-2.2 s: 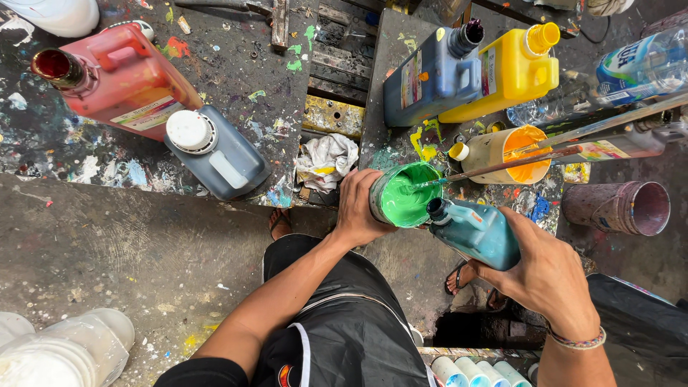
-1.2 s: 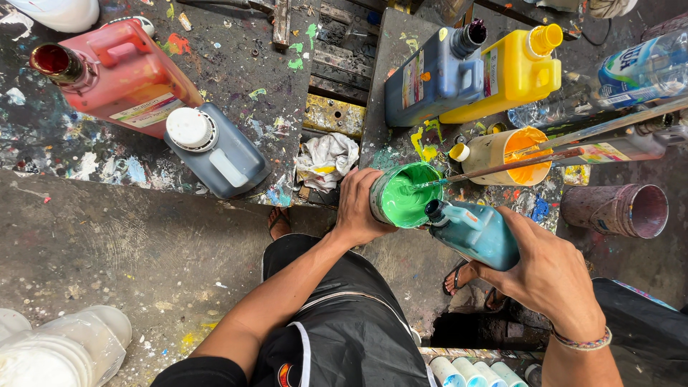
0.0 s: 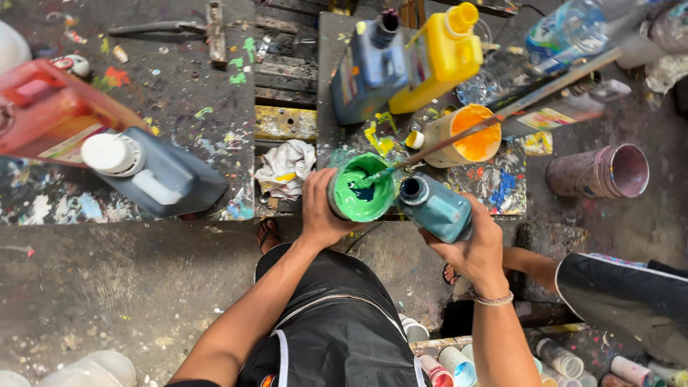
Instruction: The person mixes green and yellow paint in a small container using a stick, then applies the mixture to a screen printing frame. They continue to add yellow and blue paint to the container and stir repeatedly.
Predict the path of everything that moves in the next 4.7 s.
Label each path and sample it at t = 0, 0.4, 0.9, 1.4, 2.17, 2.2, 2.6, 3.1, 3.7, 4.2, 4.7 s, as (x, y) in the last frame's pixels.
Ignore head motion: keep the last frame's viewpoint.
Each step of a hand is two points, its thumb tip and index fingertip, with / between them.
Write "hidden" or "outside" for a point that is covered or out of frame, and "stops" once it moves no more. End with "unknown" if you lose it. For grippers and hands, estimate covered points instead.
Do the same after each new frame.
teal pigment jug: (437, 209) (538, 166) stops
long reddish stirring stick with green tip: (441, 145) (441, 145) (441, 145) (428, 187) (438, 182) (436, 191) (442, 192) (452, 193) (420, 186) (418, 190) (433, 189)
right hand: (425, 236)/(460, 193) (517, 172)/(576, 183) (475, 193)/(509, 175) (484, 196)/(441, 185) (490, 199)/(450, 188) (489, 203)/(453, 187) (503, 201)/(457, 192) (523, 212)/(475, 192) (464, 183)/(428, 182) (474, 189)/(426, 188) (494, 187)/(444, 186)

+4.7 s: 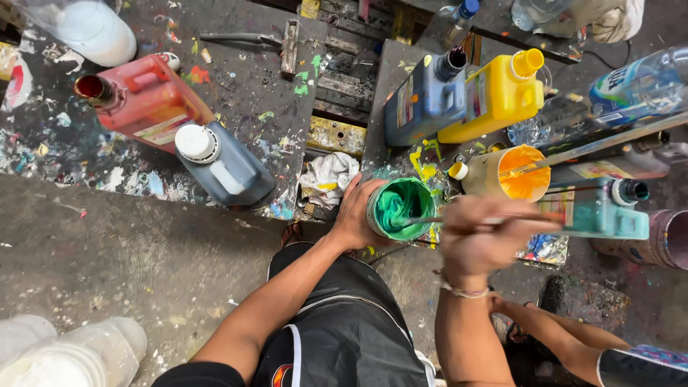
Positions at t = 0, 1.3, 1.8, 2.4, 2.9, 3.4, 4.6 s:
small container of green paint: (401, 210) (404, 208) (406, 208) (402, 211) (402, 211) (402, 210) (414, 223)
long reddish stirring stick with green tip: (480, 220) (497, 224) (506, 229) (487, 226) (508, 230) (513, 223) (509, 241)
left hand: (399, 241)/(382, 183) (399, 238)/(386, 181) (402, 239)/(386, 181) (398, 242)/(384, 185) (396, 242)/(383, 185) (399, 242)/(384, 184) (408, 250)/(412, 194)
right hand: (547, 229)/(493, 220) (567, 251)/(518, 225) (570, 265)/(529, 230) (555, 236)/(500, 227) (583, 260)/(529, 230) (590, 263)/(539, 230) (592, 256)/(518, 243)

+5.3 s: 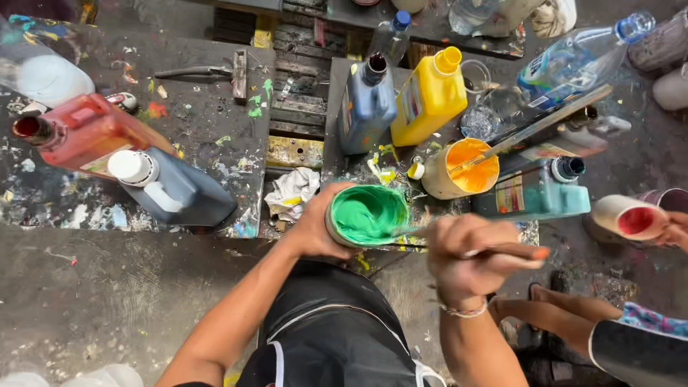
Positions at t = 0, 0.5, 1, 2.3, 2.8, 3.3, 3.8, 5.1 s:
small container of green paint: (367, 215) (381, 215) (374, 207) (376, 216) (378, 227) (367, 213) stops
long reddish stirring stick with green tip: (467, 242) (474, 244) (457, 222) (431, 206) (430, 240) (423, 214) (430, 193) (420, 202)
left hand: (353, 252)/(352, 183) (381, 247)/(366, 187) (375, 242)/(356, 185) (382, 231)/(355, 195) (378, 258)/(378, 200) (368, 249)/(353, 189) (367, 247)/(355, 187) (373, 246)/(356, 187)
right hand: (539, 262)/(472, 266) (513, 282)/(452, 282) (509, 220)/(457, 213) (478, 225)/(448, 208) (500, 249)/(441, 247) (495, 229)/(445, 221) (526, 226)/(470, 207) (474, 196)/(434, 207)

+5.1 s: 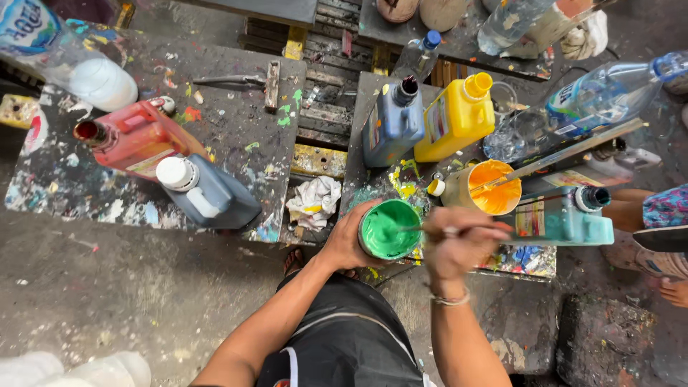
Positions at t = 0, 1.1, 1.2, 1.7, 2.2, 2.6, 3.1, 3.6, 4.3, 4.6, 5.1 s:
small container of green paint: (389, 230) (331, 239) (332, 240) (332, 228) (350, 209) (366, 210) (368, 206) (366, 201) (366, 200) (369, 201) (364, 198)
yellow pigment jug: (456, 118) (469, 113) (467, 112) (451, 149) (446, 227) (431, 235) (431, 235) stops
long reddish stirring stick with green tip: (451, 230) (380, 186) stops
left hand: (389, 263)/(377, 204) (345, 269)/(314, 215) (345, 269)/(313, 216) (345, 258)/(310, 208) (358, 233)/(323, 189) (367, 232)/(344, 186) (370, 230)/(347, 180) (366, 225)/(344, 174) (366, 225)/(347, 173) (367, 225)/(349, 173) (364, 221)/(345, 171)
right hand: (497, 225)/(457, 231) (440, 110)/(505, 116) (439, 115)/(501, 120) (419, 141)/(487, 144) (423, 239)/(481, 221) (415, 252)/(460, 218) (423, 256)/(462, 217) (432, 254)/(467, 214) (437, 252)/(471, 212) stops

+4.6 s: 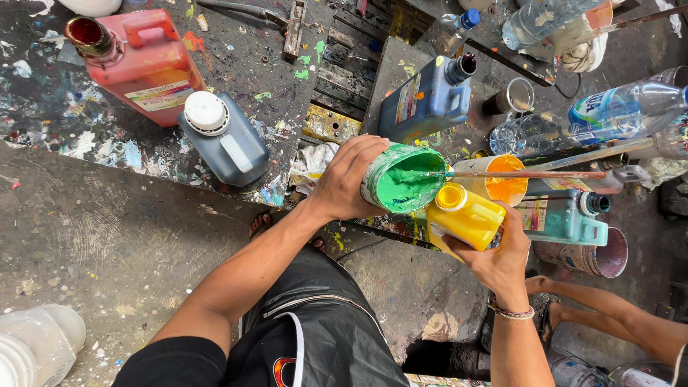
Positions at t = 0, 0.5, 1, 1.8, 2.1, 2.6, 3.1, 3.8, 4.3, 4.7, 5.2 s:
small container of green paint: (404, 177) (400, 173) (404, 179) (409, 172) (421, 164) (385, 185) (382, 192) (398, 193) stops
yellow pigment jug: (464, 218) (465, 219) (464, 220) (466, 210) (476, 195) (476, 143) (484, 109) (489, 124) stops
long reddish stirring stick with green tip: (506, 174) (506, 174) (506, 174) (506, 174) (506, 174) (506, 174) (506, 174) (545, 199) (547, 221) (539, 223) (543, 210)
left hand: (394, 202)/(392, 145) (393, 197)/(388, 142) (395, 202)/(393, 147) (402, 205)/(390, 147) (414, 199)/(402, 135) (385, 210)/(369, 157) (380, 216)/(364, 166) (394, 219)/(385, 167) (392, 224)/(387, 169) stops
right hand: (451, 237)/(493, 204) (452, 238)/(493, 205) (452, 238)/(492, 205) (455, 230)/(498, 191) (440, 207)/(496, 185) (446, 141)/(507, 144) (454, 107)/(518, 115) (541, 208)/(548, 189) (533, 233)/(486, 215) (533, 217)/(485, 209) (544, 204)/(488, 196)

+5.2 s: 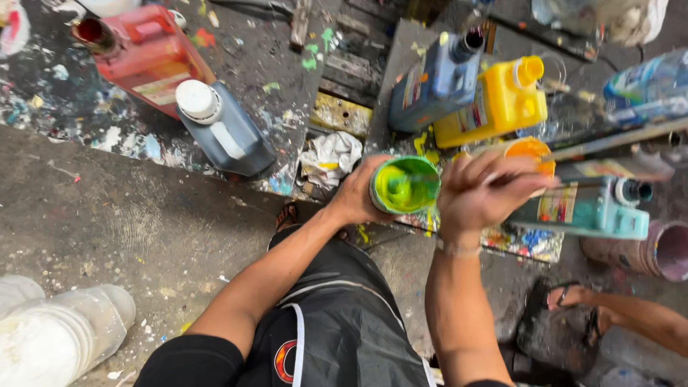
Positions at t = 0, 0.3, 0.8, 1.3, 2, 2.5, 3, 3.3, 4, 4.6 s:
long reddish stirring stick with green tip: (476, 183) (468, 186) (475, 195) (495, 191) (522, 182) (540, 194) (561, 214) (553, 207) (547, 202) (513, 198)
right hand: (550, 188)/(489, 181) (550, 187)/(493, 182) (530, 201)/(480, 198) (557, 205)/(502, 191) (582, 197)/(523, 184) (593, 209)/(527, 196) (607, 227)/(542, 204) (596, 237)/(544, 200) (592, 228)/(544, 204) (541, 211)/(486, 198)

